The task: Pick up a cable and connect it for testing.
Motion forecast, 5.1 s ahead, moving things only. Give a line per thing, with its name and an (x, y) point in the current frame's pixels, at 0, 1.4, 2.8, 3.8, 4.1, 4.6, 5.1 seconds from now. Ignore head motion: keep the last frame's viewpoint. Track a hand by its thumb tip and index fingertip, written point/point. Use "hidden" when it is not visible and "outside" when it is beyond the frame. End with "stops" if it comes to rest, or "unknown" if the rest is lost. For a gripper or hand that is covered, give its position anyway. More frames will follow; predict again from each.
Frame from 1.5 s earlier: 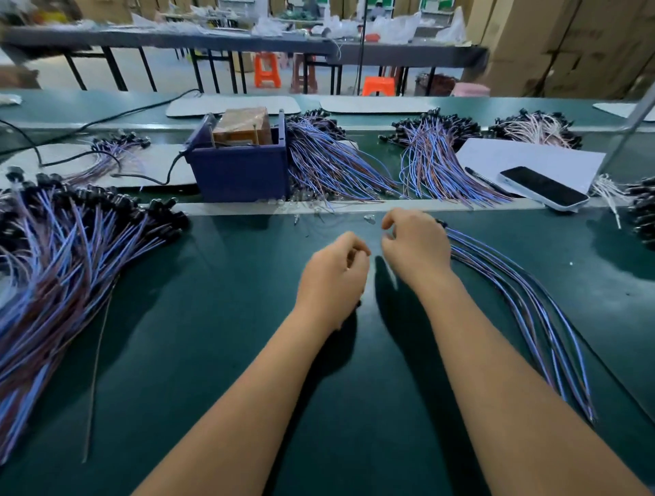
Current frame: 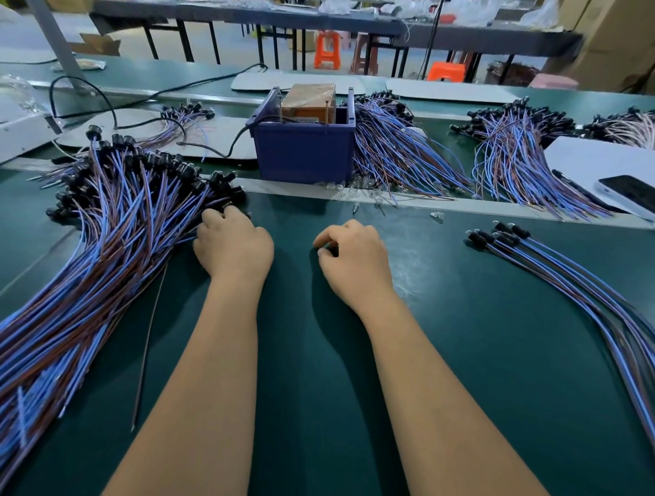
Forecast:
blue and brown cable with black lamp socket: hidden (366, 256) (336, 273) (310, 277) (303, 282) (302, 289) (300, 288)
left hand: (247, 226)/(229, 217) (360, 231)/(363, 258) (324, 208)/(330, 217) (275, 209)/(288, 198) (269, 181)/(279, 212) (268, 197)/(287, 197) (281, 198)/(296, 194)
right hand: (329, 246)/(314, 244) (349, 216)/(351, 206) (327, 233)/(328, 236) (347, 215)/(345, 215) (317, 239)/(309, 236) (369, 230)/(362, 223) (362, 208)/(349, 211)

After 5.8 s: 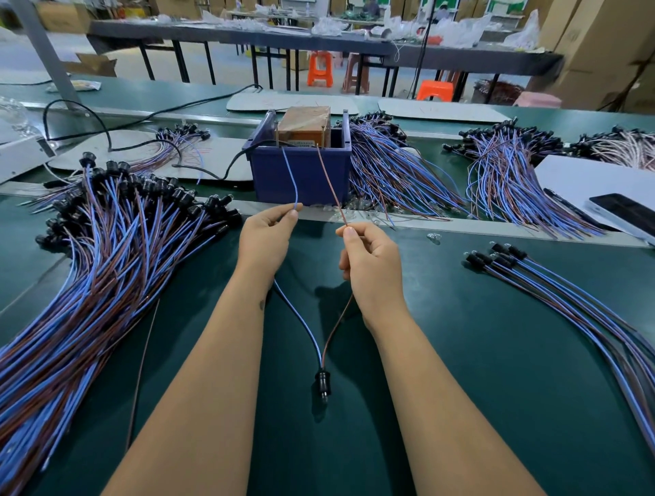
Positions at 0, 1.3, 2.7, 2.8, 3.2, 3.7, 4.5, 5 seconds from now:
blue and brown cable with black lamp socket: (286, 298) (279, 287) (298, 310) (301, 311) (298, 299) (339, 226) (495, 305) (600, 346)
small bundle of blue and brown cables: (583, 311) (583, 311) (583, 311) (583, 311) (583, 311) (583, 311) (583, 311) (618, 355)
left hand: (294, 209)/(304, 201) (283, 201)/(295, 197) (315, 211)/(329, 211) (326, 217)/(337, 219) (306, 212)/(316, 219) (282, 209)/(277, 213) (479, 335)/(475, 336) (582, 439)/(639, 441)
right hand: (350, 230)/(336, 234) (355, 228)/(341, 230) (336, 234)/(326, 233) (331, 236)/(322, 236) (329, 264)/(319, 231) (365, 224)/(345, 221) (491, 219)/(480, 224) (550, 291)/(556, 307)

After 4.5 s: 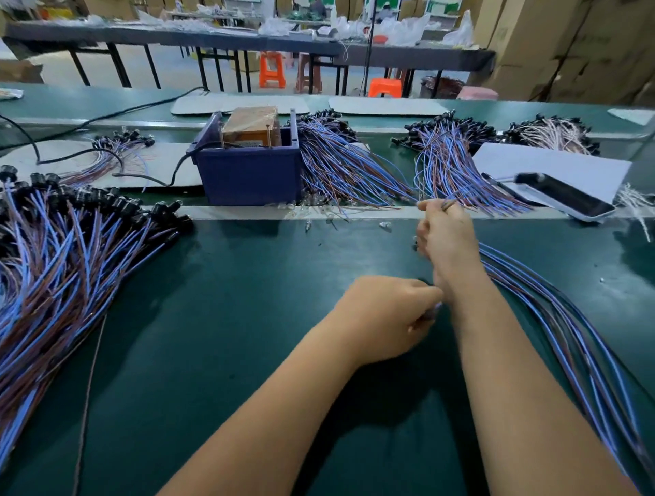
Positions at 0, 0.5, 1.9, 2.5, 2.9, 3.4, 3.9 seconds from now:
blue and brown cable with black lamp socket: (440, 281) (530, 307) hidden hidden hidden hidden hidden
small bundle of blue and brown cables: (558, 312) (551, 314) (538, 292) (613, 327) (513, 253) stops
left hand: (427, 310)/(423, 312) (518, 389)/(563, 383) (384, 303)/(424, 304) (388, 305)/(427, 307) (349, 268)/(366, 282) (234, 249)/(221, 244) (173, 253)/(156, 239)
right hand: (432, 203)/(422, 208) (489, 264)/(495, 278) (475, 260)/(468, 249) (524, 275)/(509, 259) (346, 220)/(327, 219) (273, 246)/(260, 243) (269, 250)/(258, 253)

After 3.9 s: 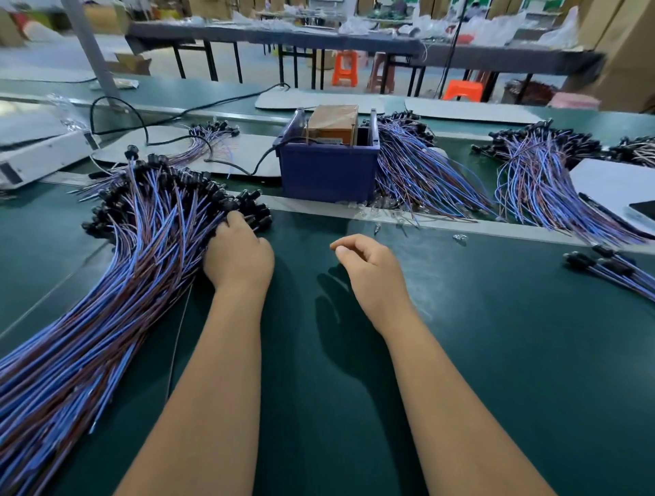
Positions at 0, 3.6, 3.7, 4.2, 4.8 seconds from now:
blue and brown cable with black lamp socket: hidden (361, 285) (360, 285) (373, 277) (367, 275)
left hand: (251, 238)/(237, 223) (343, 241)/(353, 231) (329, 240)/(340, 225) (298, 209)/(312, 207) (302, 210)/(313, 201)
right hand: (341, 248)/(329, 250) (390, 228)/(373, 226) (389, 229)/(374, 229) (388, 224)/(371, 219) (376, 221)/(361, 216)

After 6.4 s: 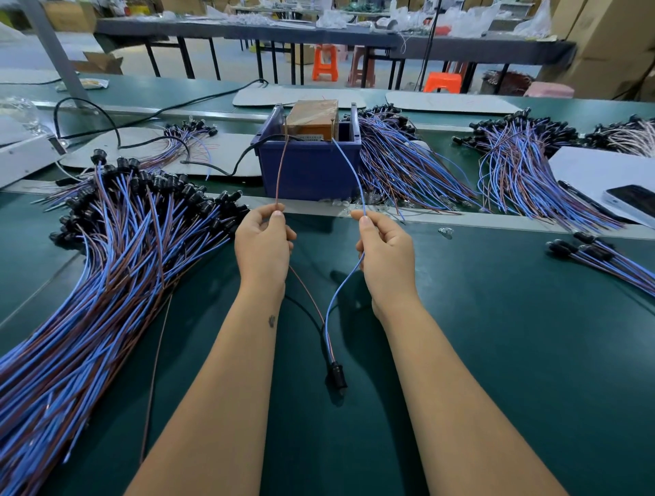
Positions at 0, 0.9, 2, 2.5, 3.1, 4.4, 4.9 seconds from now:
blue and brown cable with black lamp socket: (355, 268) (353, 271) (341, 282) (337, 288) (329, 219) outside (639, 309)
left hand: (273, 216)/(284, 208) (271, 218)/(282, 209) (304, 209)/(314, 204) (325, 214)/(336, 225) (288, 206)/(279, 218) (636, 410)/outside (370, 248)/(391, 245)
right hand: (365, 219)/(349, 212) (364, 218)/(349, 211) (342, 220)/(330, 209) (335, 225)/(327, 231) (365, 206)/(349, 197) (619, 281)/(618, 281) (419, 241)/(416, 227)

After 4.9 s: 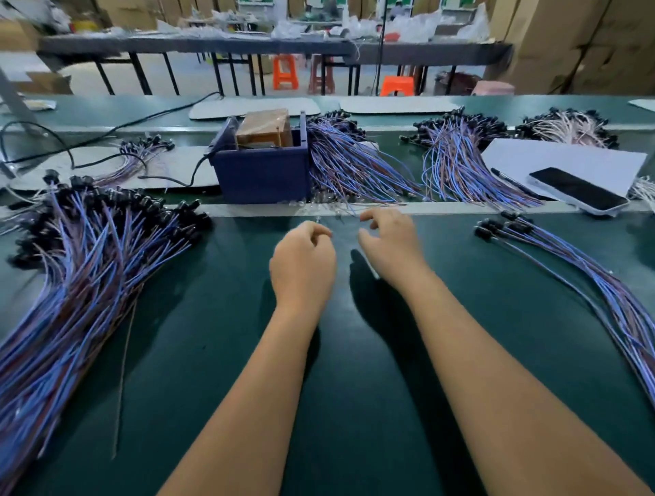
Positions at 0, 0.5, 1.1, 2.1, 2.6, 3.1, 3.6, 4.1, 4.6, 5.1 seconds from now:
blue and brown cable with black lamp socket: hidden hidden (196, 254) (305, 257) (285, 275) (296, 278) (272, 272) (256, 284) (252, 283) (251, 282)
left hand: (316, 240)/(335, 236) (210, 256)/(207, 247) (277, 200)/(284, 182) (259, 211)/(282, 219) (276, 220)/(283, 213) (289, 230)/(300, 225) (260, 215)/(276, 213) (229, 215)/(246, 208) (219, 223)/(236, 215) (218, 225)/(233, 217)
right hand: (363, 231)/(360, 219) (285, 241)/(274, 241) (304, 207)/(265, 228) (292, 224)/(275, 233) (293, 213)/(294, 237) (298, 222)/(291, 218) (303, 216)/(291, 211) (306, 218)/(294, 214) (307, 219)/(295, 215) (315, 219)/(303, 216)

